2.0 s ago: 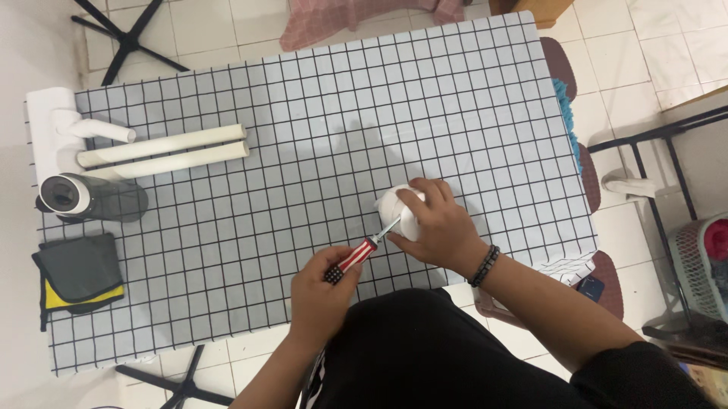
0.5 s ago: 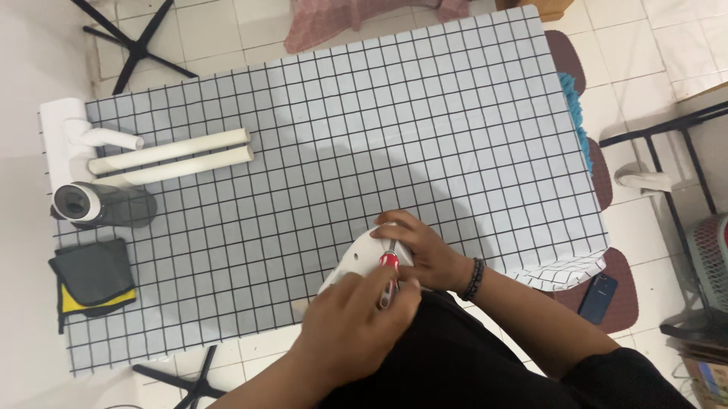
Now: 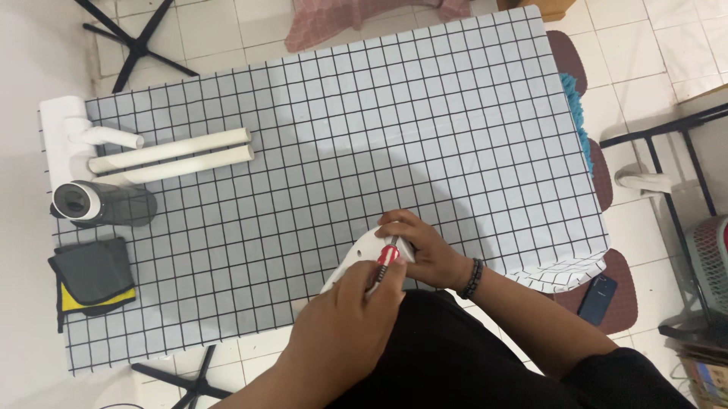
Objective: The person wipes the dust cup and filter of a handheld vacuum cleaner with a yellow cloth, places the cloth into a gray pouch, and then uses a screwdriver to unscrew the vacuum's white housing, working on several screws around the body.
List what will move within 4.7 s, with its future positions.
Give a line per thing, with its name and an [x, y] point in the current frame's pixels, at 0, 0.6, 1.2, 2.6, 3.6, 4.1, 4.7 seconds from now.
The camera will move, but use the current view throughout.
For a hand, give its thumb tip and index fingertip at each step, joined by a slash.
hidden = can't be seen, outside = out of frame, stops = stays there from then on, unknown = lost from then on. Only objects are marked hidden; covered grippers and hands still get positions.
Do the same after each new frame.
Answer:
white handheld vacuum body: [364, 256] [385, 240] [405, 202] [371, 239] [361, 251] [377, 225] [364, 243]
screwdriver with stars-and-stripes handle: [384, 261] [369, 243] [362, 251] [328, 228] [326, 234] stops
left hand: [390, 299]/[391, 268] [371, 263]/[355, 249] [362, 271]/[360, 241] [331, 248]/[327, 229] [335, 259]/[370, 237] [383, 264]/[354, 211] [333, 263]/[365, 229]
right hand: [386, 269]/[376, 234] [387, 251]/[389, 216] [397, 220]/[413, 183] [412, 246]/[412, 185] [401, 249]/[377, 189] [467, 162]/[382, 162] [396, 246]/[357, 213]

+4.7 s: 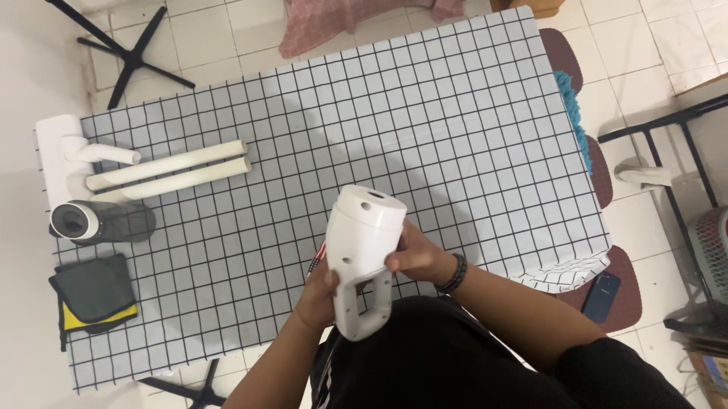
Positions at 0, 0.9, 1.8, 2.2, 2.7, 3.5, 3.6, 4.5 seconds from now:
white handheld vacuum body: [363, 252] [389, 239] [407, 203] [409, 202] [405, 201] [406, 219] [407, 219] [402, 228]
screwdriver with stars-and-stripes handle: [321, 252] [324, 234] [364, 269] [367, 267] [367, 263] [361, 281] [363, 281] [345, 280]
left hand: [332, 275]/[363, 238] [325, 248]/[324, 233] [354, 290]/[354, 267] [354, 289]/[354, 264] [355, 286]/[355, 263] [354, 302]/[356, 274] [354, 303]/[355, 274] [337, 290]/[328, 267]
right hand: [394, 255]/[354, 222] [400, 234]/[378, 187] [393, 226]/[416, 149] [393, 226]/[420, 151] [389, 228]/[418, 155] [388, 254]/[420, 185] [390, 251]/[422, 186] [384, 257]/[414, 190]

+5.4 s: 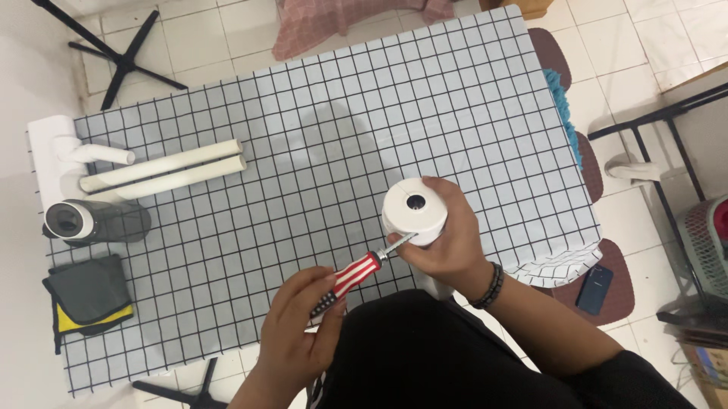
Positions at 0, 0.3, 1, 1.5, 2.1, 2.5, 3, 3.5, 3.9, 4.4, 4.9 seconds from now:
white handheld vacuum body: [414, 215] [412, 222] [414, 221] [416, 217] [419, 212] [415, 211] [415, 212] [411, 217] [400, 227] stops
screwdriver with stars-and-stripes handle: [364, 267] [361, 272] [354, 267] [358, 256] [361, 258] [353, 255] [351, 257] [353, 268] [355, 286] [364, 294] [363, 291]
left hand: [340, 303]/[330, 278] [321, 288]/[327, 273] [315, 275]/[318, 277] [317, 279]/[320, 260] [315, 270]/[324, 270] [324, 283]/[314, 259] [315, 280]/[311, 263] [308, 268]/[329, 281] [351, 306]/[332, 297] [352, 296]/[359, 297] [358, 306]/[356, 296]
right hand: [391, 240]/[422, 183] [390, 244]/[426, 188] [397, 241]/[430, 189] [395, 234]/[432, 184] [398, 232]/[435, 180] [396, 229]/[433, 180] [393, 230]/[433, 181] [389, 237]/[428, 186] [384, 252]/[411, 195] [385, 255]/[411, 193] [385, 248]/[410, 188]

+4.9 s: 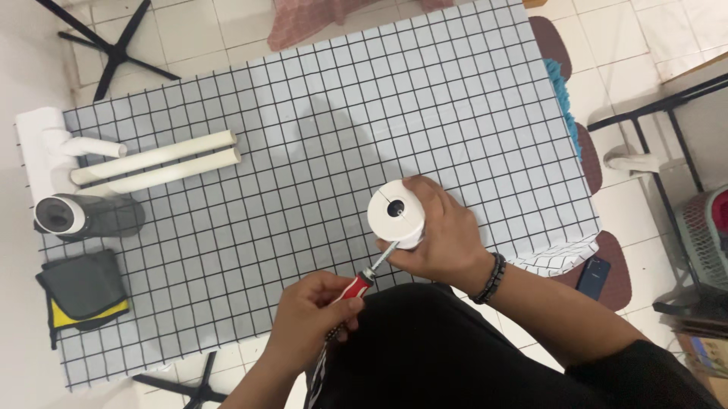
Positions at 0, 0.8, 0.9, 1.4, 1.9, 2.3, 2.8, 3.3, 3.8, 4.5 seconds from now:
white handheld vacuum body: [396, 215] [383, 234] [382, 233] [381, 229] [378, 242] [383, 239] [409, 209] [408, 214] [408, 216] [404, 218]
screwdriver with stars-and-stripes handle: [359, 285] [355, 319] [355, 319] [358, 282] [353, 318] [351, 321] [367, 266] [362, 271] [360, 271] [353, 270]
left hand: [355, 300]/[352, 290] [367, 286]/[378, 280] [367, 286]/[379, 280] [371, 279]/[359, 287] [372, 287]/[374, 304] [377, 282]/[373, 280] [346, 306]/[333, 286] [327, 302]/[324, 282] [314, 286]/[332, 298] [317, 290]/[323, 273]
right hand: [382, 241]/[407, 180] [372, 263]/[388, 197] [368, 267]/[388, 198] [371, 258]/[389, 196] [363, 266]/[384, 210] [372, 268]/[385, 206] [390, 232]/[416, 174] [388, 239]/[419, 181] [389, 243]/[420, 184] [386, 242]/[421, 186]

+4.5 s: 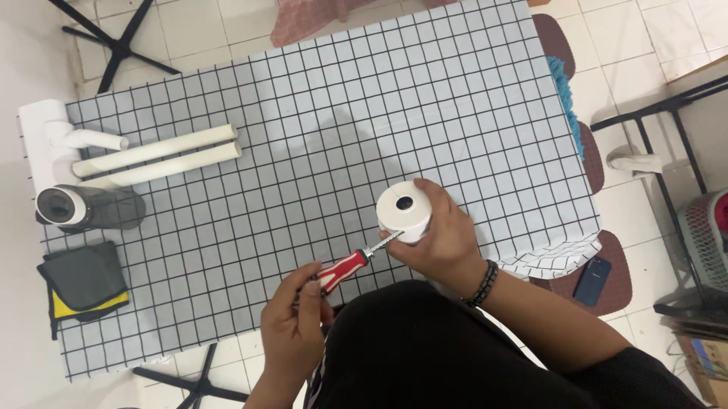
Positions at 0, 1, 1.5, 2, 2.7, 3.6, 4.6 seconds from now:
white handheld vacuum body: [404, 212] [406, 209] [407, 206] [393, 214] [411, 213] [389, 220] [363, 213]
screwdriver with stars-and-stripes handle: [351, 264] [349, 259] [353, 258] [346, 264] [311, 255] [322, 223] hidden
left hand: [316, 283]/[322, 266] [328, 286]/[317, 263] [319, 280]/[319, 265] [305, 274]/[320, 271] [283, 279]/[293, 259] [322, 242]/[313, 231] [374, 250]/[322, 198]
right hand: [385, 236]/[421, 180] [387, 231]/[422, 177] [385, 230]/[422, 176] [377, 238]/[402, 182] [392, 206]/[411, 152] [401, 193]/[377, 149] [448, 136]/[378, 133]

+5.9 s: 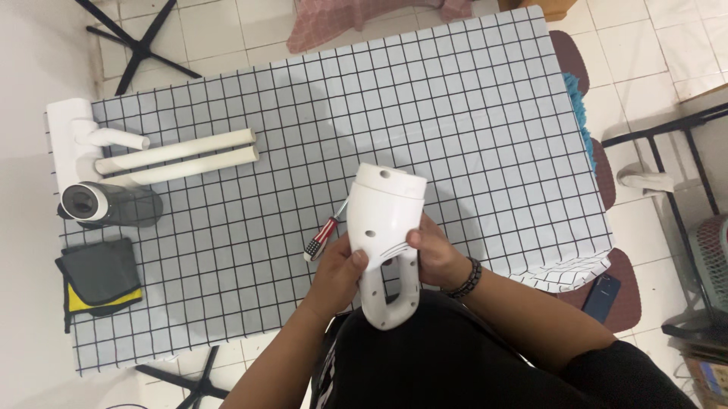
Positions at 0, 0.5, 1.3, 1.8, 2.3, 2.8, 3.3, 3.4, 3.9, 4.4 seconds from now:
white handheld vacuum body: [386, 236] [395, 218] [411, 195] [418, 195] [418, 206] [385, 204] [391, 197] [390, 197] [395, 215] [398, 204]
screwdriver with stars-and-stripes handle: [328, 228] [332, 224] [349, 252] [358, 261] [357, 254] [361, 259] [372, 259] [372, 259] [373, 274] [371, 271]
left hand: [360, 250]/[375, 237] [334, 243]/[321, 212] [352, 273]/[345, 241] [356, 280]/[358, 246] [358, 273]/[356, 249] [357, 275]/[358, 261] [367, 285]/[369, 266] [366, 284]/[368, 264] [369, 296]/[371, 278] [354, 304]/[353, 284]
right hand: [412, 234]/[373, 212] [422, 222]/[382, 197] [425, 205]/[400, 175] [415, 228]/[407, 182] [470, 218]/[419, 187] [440, 215]/[415, 183] [428, 243]/[408, 179] [427, 246]/[408, 179] [426, 250]/[415, 201] [420, 243]/[409, 188]

